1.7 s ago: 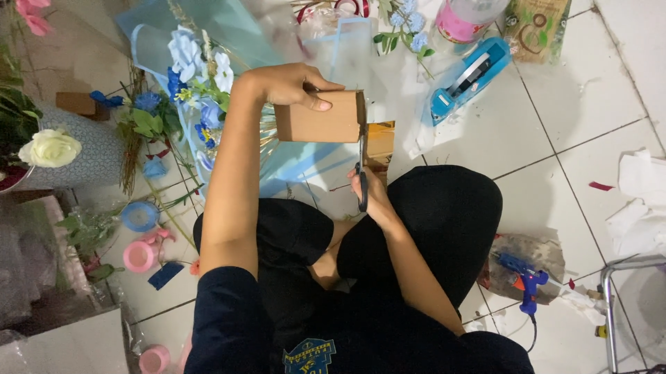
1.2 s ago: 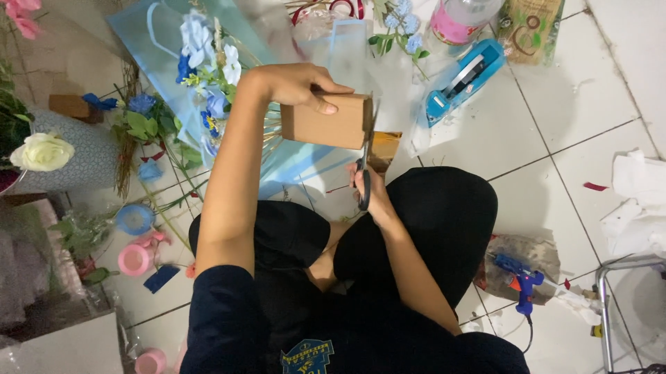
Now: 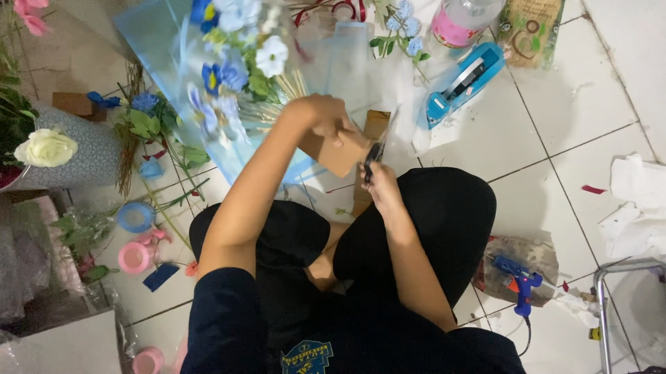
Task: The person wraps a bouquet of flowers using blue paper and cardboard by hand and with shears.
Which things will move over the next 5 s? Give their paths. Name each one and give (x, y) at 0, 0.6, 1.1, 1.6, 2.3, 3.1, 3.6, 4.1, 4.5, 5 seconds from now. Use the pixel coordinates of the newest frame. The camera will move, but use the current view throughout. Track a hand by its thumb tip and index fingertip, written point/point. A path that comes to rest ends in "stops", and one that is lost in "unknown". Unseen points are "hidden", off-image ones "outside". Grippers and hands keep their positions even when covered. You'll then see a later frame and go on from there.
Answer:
blue flower bouquet with cardboard base: (268, 91) (284, 101) (291, 118) (305, 140) (295, 136) (286, 134) (285, 135) (290, 134) (296, 134) (300, 136)
black-handled scissors: (378, 149) (378, 137) (371, 153) (371, 153) (357, 151) (328, 152) stops
long cardboard strip: (375, 130) (375, 130) (375, 130) (375, 130) (339, 148) (475, 124) stops
translucent white sheet: (401, 93) (401, 93) (401, 93) (401, 93) (401, 93) (390, 94) (414, 73) (412, 91) stops
folded blue wrapping paper: (341, 60) (341, 60) (341, 60) (341, 60) (341, 60) (341, 60) (341, 60) (336, 73) (322, 67) (305, 75)
left hand: (339, 152)/(348, 136) (307, 143)/(301, 140) (306, 154)/(289, 151) (306, 155)/(299, 167) (299, 157)/(293, 169) (290, 157)/(287, 168) (292, 158)/(289, 170) (305, 157)/(292, 165) (303, 153)/(296, 165) (302, 152)/(290, 165)
right hand: (366, 162)/(362, 166) (353, 143)/(359, 133) (300, 171)/(322, 158) (345, 147)/(344, 138) (371, 126)/(373, 126) (355, 116)/(351, 114) (388, 101)/(397, 87) (340, 127)/(345, 126) (338, 140)/(340, 143) (328, 153)/(330, 152)

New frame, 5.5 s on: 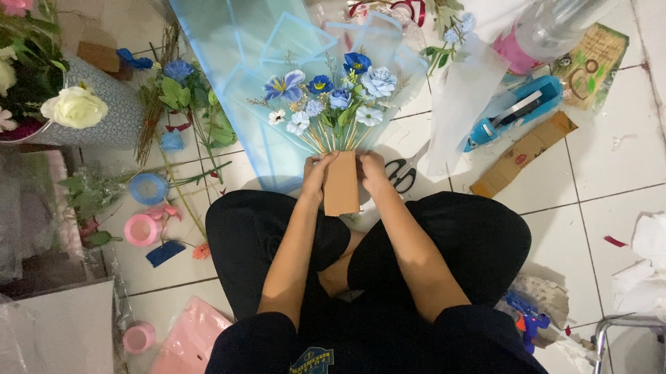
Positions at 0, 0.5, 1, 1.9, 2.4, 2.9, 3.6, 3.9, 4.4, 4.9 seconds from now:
folded blue wrapping paper: (346, 73) (344, 69) (342, 68) (341, 64) (341, 65) (337, 65) stops

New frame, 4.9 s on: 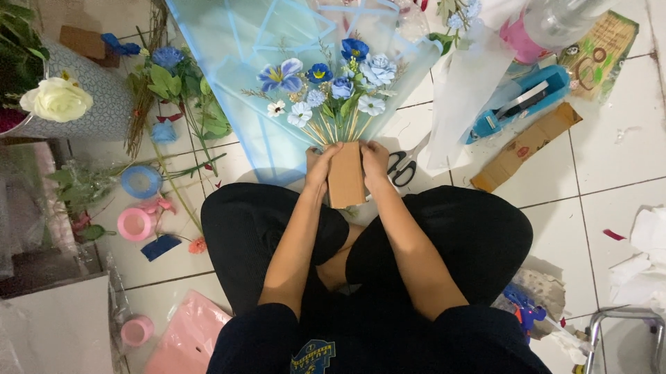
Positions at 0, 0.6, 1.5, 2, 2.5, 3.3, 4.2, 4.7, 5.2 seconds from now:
left hand: (344, 140)/(317, 146) (342, 138)/(316, 145) (344, 144)/(331, 124) (345, 152)/(316, 144) (351, 153)/(324, 145) (350, 152)/(325, 150) (347, 151)/(325, 150) (349, 149)/(326, 149) (338, 149)/(320, 148)
right hand: (358, 144)/(356, 150) (357, 143)/(363, 141) (359, 142)/(361, 140) (358, 143)/(362, 140) (361, 138)/(366, 139) (362, 144)/(364, 146) (360, 142)/(359, 142) (351, 137)/(353, 142) (342, 142)/(352, 140)

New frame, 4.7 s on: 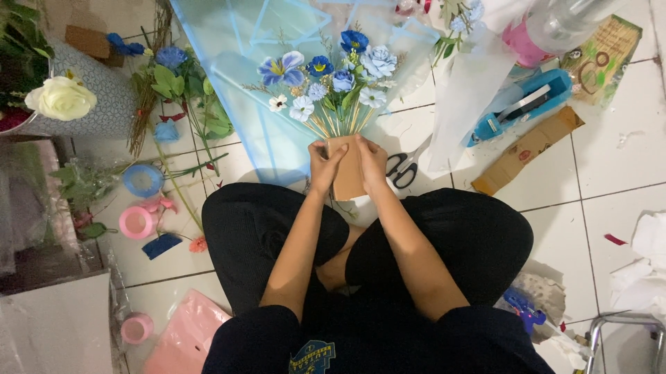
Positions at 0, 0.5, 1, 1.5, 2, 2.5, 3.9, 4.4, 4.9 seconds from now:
blue flower bouquet with cardboard base: (335, 111) (332, 109) (330, 108) (329, 103) (325, 102) (325, 101) (333, 99) stops
folded blue wrapping paper: (331, 44) (330, 43) (330, 41) (330, 43) (327, 40) (326, 36) (341, 32) (338, 35) (335, 34)
left hand: (350, 145)/(327, 146) (340, 145)/(322, 143) (337, 156)/(341, 142) (345, 140)/(346, 137) (353, 140)/(331, 134) (345, 135)/(331, 134) (344, 136)/(332, 142) (341, 136)/(326, 138) (337, 137)/(325, 141)
right hand: (352, 133)/(354, 138) (344, 138)/(353, 136) (350, 140)/(349, 134) (357, 136)/(348, 134) (364, 141)/(363, 134) (504, 115)/(517, 107) (484, 115)/(483, 118) (480, 126)/(484, 125) (338, 120)/(344, 118)

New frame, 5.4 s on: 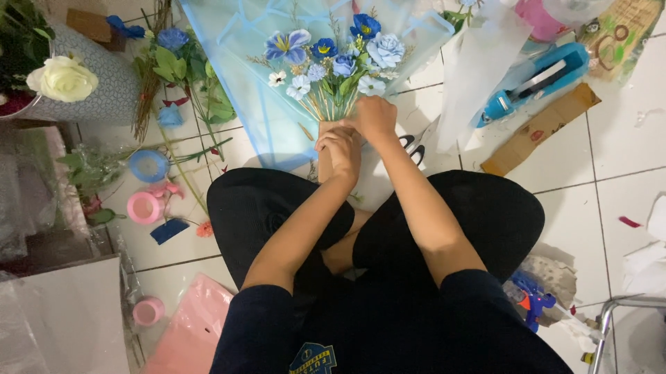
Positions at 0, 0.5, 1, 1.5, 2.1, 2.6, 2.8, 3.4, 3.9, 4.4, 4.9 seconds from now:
blue flower bouquet with cardboard base: (333, 96) (335, 96) (335, 95) (338, 90) (333, 91) (329, 90) (328, 90) (326, 89) (332, 81) (320, 79) (315, 82)
folded blue wrapping paper: (337, 31) (340, 30) (341, 30) (343, 23) (334, 21) (327, 17) (325, 17) (326, 19) (384, 34) (356, 28) (337, 33)
left hand: (353, 132)/(333, 138) (348, 135)/(341, 142) (348, 138)/(342, 143) (355, 147)/(355, 138) (355, 150)/(353, 144) (354, 147)/(350, 149) (353, 148)/(348, 149) (355, 154)/(349, 150) (359, 156)/(345, 145) (348, 147)/(336, 117) (348, 144)/(339, 122)
right hand: (341, 121)/(361, 121) (366, 127)/(365, 125) (360, 124)/(357, 124) (360, 122)/(359, 122) (359, 123)/(358, 124) (357, 122)/(357, 123) (356, 122)/(358, 118) (354, 118)/(356, 115) (350, 112)/(356, 111) (343, 111)/(345, 109) (346, 110)/(343, 109)

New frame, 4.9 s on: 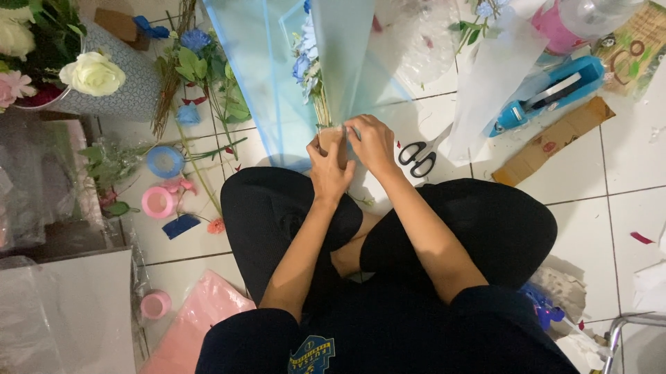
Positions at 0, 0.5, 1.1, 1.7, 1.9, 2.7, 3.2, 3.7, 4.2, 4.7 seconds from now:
blue flower bouquet with cardboard base: (319, 99) (312, 102) (313, 106) (316, 109) (327, 138) (329, 141) (331, 142) (332, 142) (334, 140) (343, 88)
folded blue wrapping paper: (343, 52) (323, 54) (314, 54) (314, 55) (301, 53) (300, 53) (305, 52) (307, 52) (318, 51) (401, 53)
left hand: (350, 161)/(342, 139) (348, 162)/(340, 130) (347, 162)/(339, 130) (348, 161)/(341, 131) (348, 161)/(340, 132) (349, 163)/(339, 134) (350, 165)/(342, 136) (351, 166)/(343, 137) (353, 163)/(341, 137) (359, 159)/(356, 136)
right hand: (349, 127)/(347, 126) (345, 126)/(343, 124) (346, 125)/(339, 126) (348, 126)/(346, 123) (350, 123)/(353, 124) (348, 125)/(351, 119) (352, 121)/(357, 120) (356, 120)/(363, 118) (356, 129)/(354, 120) (356, 131)/(368, 120)

